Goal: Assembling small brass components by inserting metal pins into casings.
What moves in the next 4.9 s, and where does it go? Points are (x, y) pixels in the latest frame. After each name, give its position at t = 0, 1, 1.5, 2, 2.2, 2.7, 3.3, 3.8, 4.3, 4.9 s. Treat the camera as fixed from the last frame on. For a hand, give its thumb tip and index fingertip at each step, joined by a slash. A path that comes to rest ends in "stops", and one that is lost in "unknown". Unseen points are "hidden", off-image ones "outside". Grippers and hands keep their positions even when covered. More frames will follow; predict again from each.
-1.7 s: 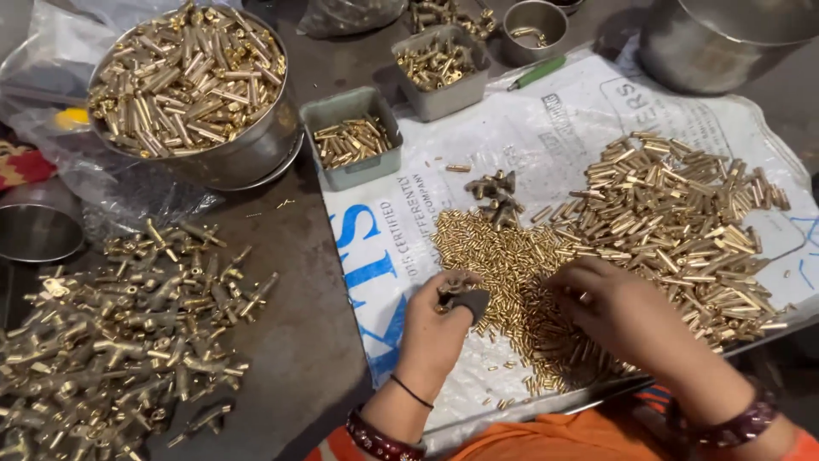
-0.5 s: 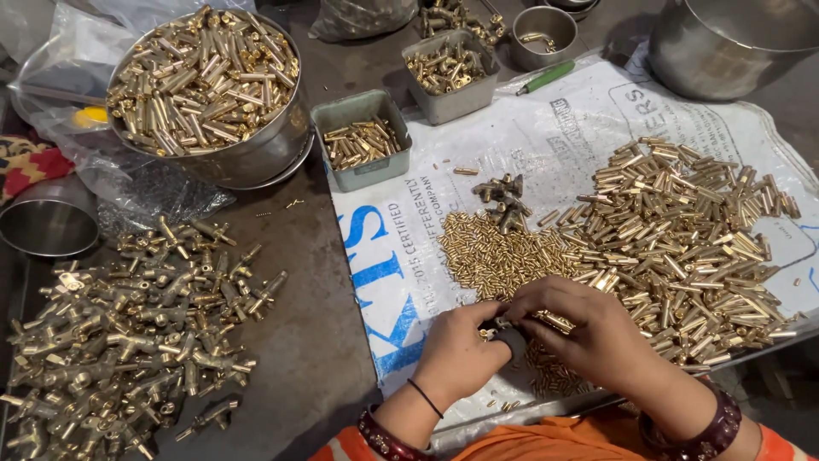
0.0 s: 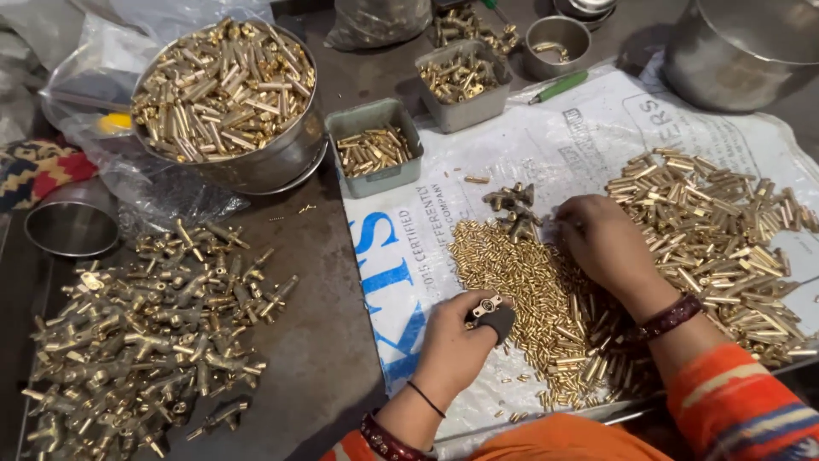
brass valve casing: (485, 309) (482, 353) (461, 340) (470, 350) (470, 352) (476, 315) (468, 299) (467, 299) (477, 312) (499, 326)
left hand: (492, 323)/(495, 298) (498, 323)/(512, 326) (467, 293)/(486, 306) (470, 300)/(486, 311) (479, 304)/(494, 321) (509, 323)/(503, 321) (482, 304)/(501, 288) (476, 310)/(488, 289) (503, 319)/(502, 304) (514, 344)/(529, 301)
right hand: (562, 231)/(561, 217) (519, 331)/(509, 314) (519, 360)/(500, 339) (501, 327)/(499, 310) (500, 327)/(500, 313) (538, 234)/(541, 212) (585, 288)/(566, 252) (608, 369)/(594, 351) (597, 367)/(576, 350) (542, 330)/(534, 322)

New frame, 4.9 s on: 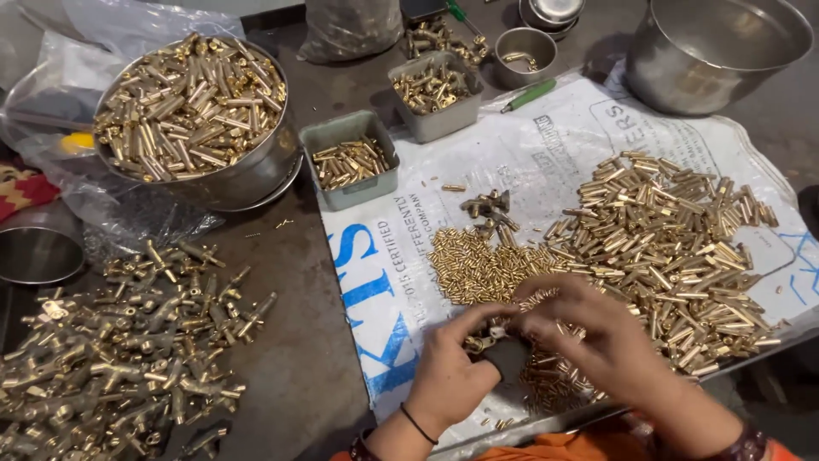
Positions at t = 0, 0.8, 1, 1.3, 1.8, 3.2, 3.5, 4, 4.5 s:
brass valve casing: (486, 337) (482, 326) (483, 331) (467, 368) (444, 348) (473, 395) stops
brass valve casing: hidden hidden hidden hidden (497, 221) (498, 226) (445, 314) (454, 299) (476, 311)
left hand: (502, 355)/(515, 310) (503, 342)/(496, 321) (500, 344)/(494, 325) (484, 332)/(499, 331) (433, 280)/(462, 305) (466, 312)/(477, 295) (479, 318)/(454, 280) (473, 305)/(477, 294) (491, 324)/(496, 301)
right hand: (529, 339)/(521, 331) (519, 299)/(509, 285) (507, 309)/(499, 299) (498, 330)/(491, 310) (500, 372)/(489, 354) (505, 240)/(501, 220) (498, 261)/(494, 251) (591, 399)/(577, 379) (558, 344)/(543, 316)

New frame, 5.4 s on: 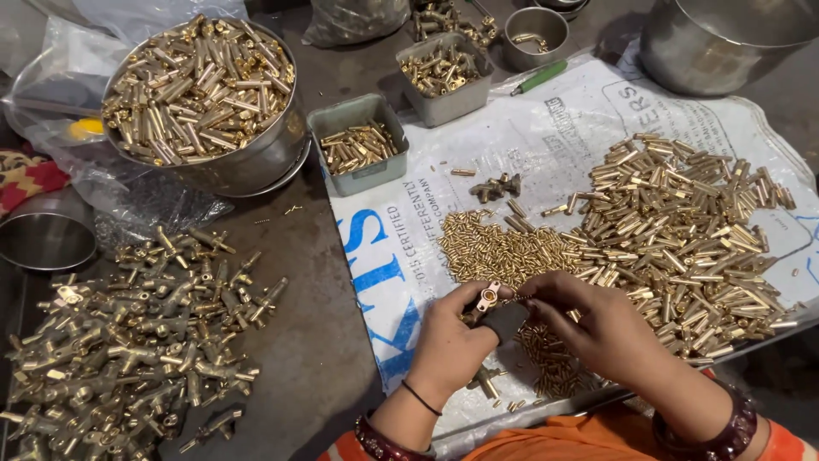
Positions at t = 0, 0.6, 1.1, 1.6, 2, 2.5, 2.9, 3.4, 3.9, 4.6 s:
brass valve casing: (485, 380) (485, 380) (485, 380) (485, 380) (485, 380) (485, 380) (485, 380) (485, 380) (485, 380) (471, 247)
brass valve casing: (486, 300) (492, 319) (470, 294) (484, 301) (489, 308) (471, 321) (458, 312) (463, 323) (452, 304) (437, 302)
left hand: (510, 317)/(510, 297) (504, 329)/(506, 297) (492, 301)/(494, 286) (505, 309)/(498, 296) (508, 322)/(500, 298) (475, 289)/(495, 298) (443, 263)/(475, 284) (457, 271)/(478, 272) (434, 256)/(469, 266) (412, 257)/(443, 258)
right hand: (535, 312)/(522, 287) (525, 316)/(514, 294) (517, 209)/(521, 202) (506, 226)/(504, 213) (509, 286)/(501, 279) (527, 300)/(513, 282) (537, 371)/(519, 352) (490, 307)/(487, 290) (500, 324)/(500, 305) (489, 274)/(489, 253)

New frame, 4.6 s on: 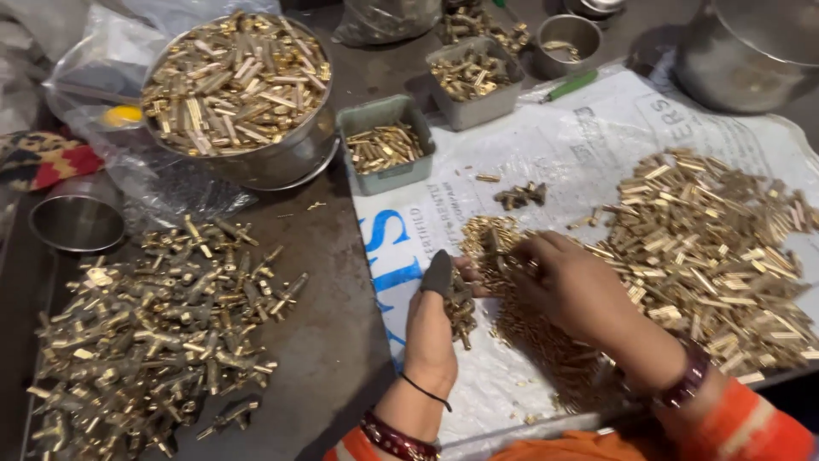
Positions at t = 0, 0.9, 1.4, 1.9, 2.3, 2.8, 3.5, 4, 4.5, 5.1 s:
brass valve casing: (461, 307) (453, 310) (373, 296) hidden hidden hidden hidden hidden hidden hidden
small bunch of brass valve casings: (520, 196) (516, 198) (375, 284) hidden hidden hidden hidden hidden hidden hidden
brass valve casing: hidden hidden hidden hidden (583, 307) (472, 336) (550, 311) (499, 272) (567, 279) (595, 303)
brass valve casing: hidden hidden hidden hidden hidden (528, 348) (527, 335) (526, 324) stops
left hand: (437, 260)/(468, 263) (430, 266)/(456, 261) (362, 276)/(380, 255) (220, 318)/(180, 279) (558, 359)/(564, 272) (492, 357)/(487, 332) (547, 332)/(545, 308) (521, 282)/(526, 265) (578, 298)/(593, 274) (600, 325)/(608, 309)
right hand: (514, 282)/(515, 261) (513, 205)/(516, 175) (573, 219)/(567, 203) (679, 243)/(665, 225) (607, 319)/(581, 279) (556, 371)/(543, 359) (575, 308)/(577, 291) (567, 233)/(558, 215) (601, 249)/(588, 221) (627, 291)/(630, 279)

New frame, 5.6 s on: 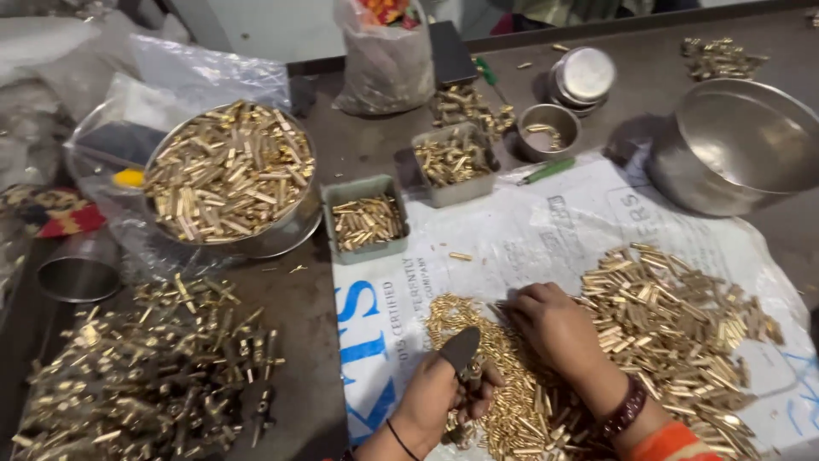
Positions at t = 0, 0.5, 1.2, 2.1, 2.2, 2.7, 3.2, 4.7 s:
brass valve casing: (458, 433) (458, 433) (458, 433) (472, 400) (483, 396) (467, 416) (485, 432) (494, 428)
left hand: (471, 343)/(493, 376) (466, 333)/(486, 366) (449, 333)/(466, 355) (452, 433)/(472, 374) (483, 431)/(493, 383) (472, 435)/(488, 416) (493, 457)/(512, 442) (513, 444)/(519, 425)
right hand: (511, 318)/(510, 303) (508, 377)/(499, 356) (493, 398)/(499, 382) (505, 419)/(497, 405) (519, 405)/(501, 390) outside outside (523, 422)/(522, 414)

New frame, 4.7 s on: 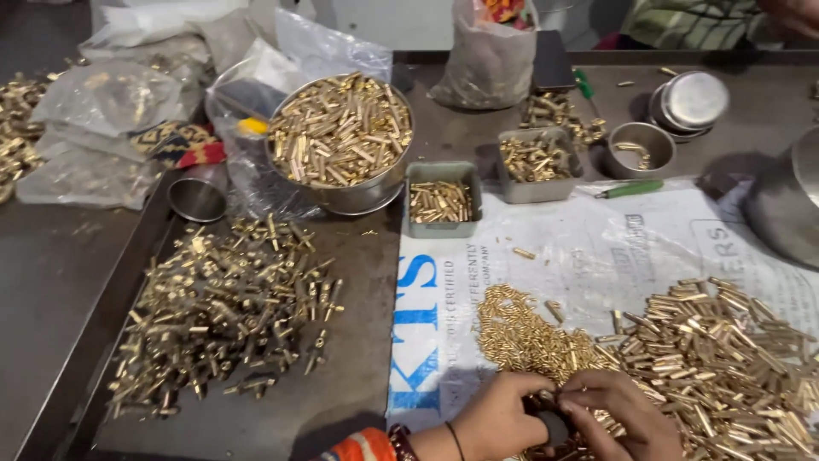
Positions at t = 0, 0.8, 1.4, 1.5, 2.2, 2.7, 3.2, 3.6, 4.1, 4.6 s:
brass valve casing: (543, 402) (527, 381) (533, 379) (532, 379) (535, 385) (536, 392) (517, 417) (488, 380) (482, 366) (481, 375)
left hand: (558, 424)/(566, 410) (541, 399)/(556, 390) (529, 400)/(546, 376) (528, 401)/(545, 378) (541, 407)/(556, 388) (543, 420)/(551, 410) (539, 386)/(550, 408) (498, 343)/(510, 374) (489, 320)/(500, 356) (487, 336)/(503, 354)
right hand: (571, 408)/(571, 401) (610, 347)/(620, 334) (580, 393)/(567, 384) (579, 394)/(565, 384) (599, 379)/(593, 360) (559, 393)/(572, 374) (546, 403)/(548, 356) (563, 297)/(561, 285) (543, 325)/(542, 316) (505, 354)/(508, 343)

